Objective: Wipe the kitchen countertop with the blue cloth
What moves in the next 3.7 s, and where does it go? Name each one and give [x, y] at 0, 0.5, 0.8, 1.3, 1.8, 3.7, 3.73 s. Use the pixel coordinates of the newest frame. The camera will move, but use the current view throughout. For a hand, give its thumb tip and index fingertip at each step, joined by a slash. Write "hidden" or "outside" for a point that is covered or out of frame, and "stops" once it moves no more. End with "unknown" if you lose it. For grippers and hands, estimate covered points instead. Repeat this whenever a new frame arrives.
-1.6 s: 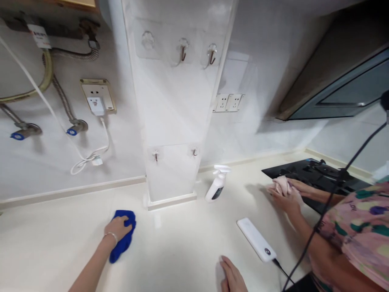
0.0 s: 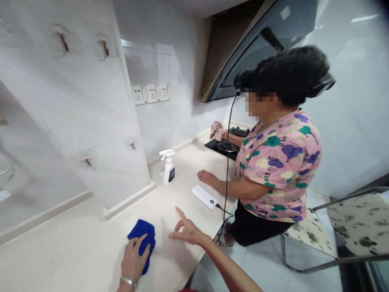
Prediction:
blue cloth: [142, 241] [142, 243] [142, 245] [142, 243] [96, 256] [83, 232] [82, 229]
left hand: [146, 247]/[146, 238] [146, 248]/[145, 238] [146, 247]/[145, 237] [147, 248]/[145, 238] [104, 251]/[99, 248] [91, 228]/[86, 225] [91, 226]/[85, 223]
right hand: [171, 241]/[177, 208] [164, 240]/[169, 210] [164, 237]/[167, 210] [173, 231]/[169, 221] [191, 233]/[183, 224] [175, 202]/[169, 191] [173, 195]/[167, 186]

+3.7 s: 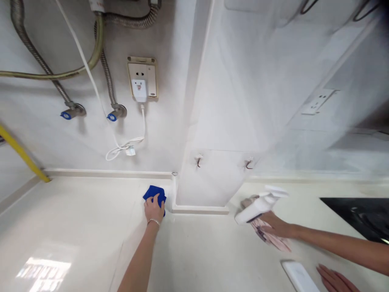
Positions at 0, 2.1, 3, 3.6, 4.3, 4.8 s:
blue cloth: [155, 198] [161, 209] [196, 268] [161, 212] [163, 190] [164, 182]
left hand: [161, 200]/[158, 194] [165, 214]/[165, 207] [200, 277]/[201, 264] [167, 214]/[166, 207] [168, 193]/[167, 187] [169, 183]/[168, 178]
right hand: [259, 241]/[253, 221] outside outside outside outside/[323, 278] outside/[317, 275]

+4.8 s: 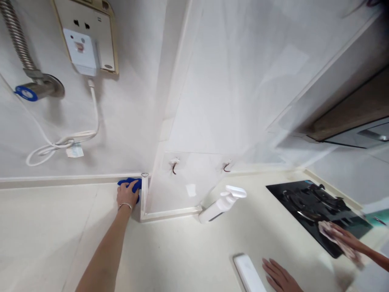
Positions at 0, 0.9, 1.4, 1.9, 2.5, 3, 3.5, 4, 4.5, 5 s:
blue cloth: [130, 187] [129, 212] [138, 200] [138, 192] [138, 225] [142, 228] [177, 222] [190, 218] [160, 226] [135, 231]
left hand: [137, 188]/[136, 181] [131, 202]/[126, 198] [141, 191]/[137, 187] [142, 185]/[138, 181] [143, 225]/[139, 214] [154, 229]/[146, 216] [183, 227]/[185, 213] [197, 223]/[200, 210] [165, 228]/[169, 215] [138, 230]/[137, 217]
right hand: [287, 276]/[270, 259] [289, 291]/[280, 267] unknown

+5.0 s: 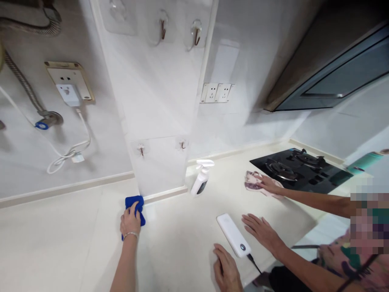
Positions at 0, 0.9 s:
blue cloth: [134, 212] [141, 220]
left hand: [136, 210]/[134, 202] [150, 222]/[150, 210]

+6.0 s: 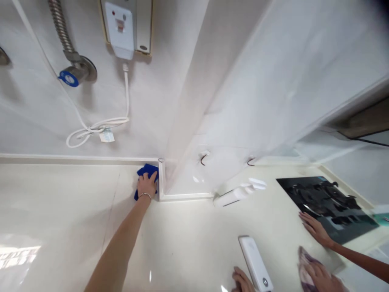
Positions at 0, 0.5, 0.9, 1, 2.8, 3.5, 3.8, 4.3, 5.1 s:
blue cloth: [147, 178] [147, 210] [184, 251] [193, 258] outside [204, 255] [215, 230] [196, 215] [192, 218]
left hand: [152, 181]/[153, 172] [155, 215]/[157, 203] [189, 267]/[196, 247] [197, 278]/[205, 257] [185, 268]/[184, 260] [142, 227]/[133, 214] [123, 223]/[112, 212] stops

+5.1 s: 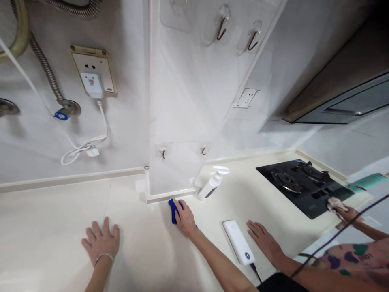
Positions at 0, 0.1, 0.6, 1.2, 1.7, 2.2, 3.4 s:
blue cloth: [176, 211] [177, 209] [184, 208] [197, 228] [179, 213] [167, 212] [187, 220]
right hand: [176, 213]/[172, 202] [174, 209]/[168, 202] [179, 205]/[173, 200] [196, 213]/[194, 207] [176, 203]/[177, 200] [156, 216]/[155, 208] [184, 209]/[180, 201]

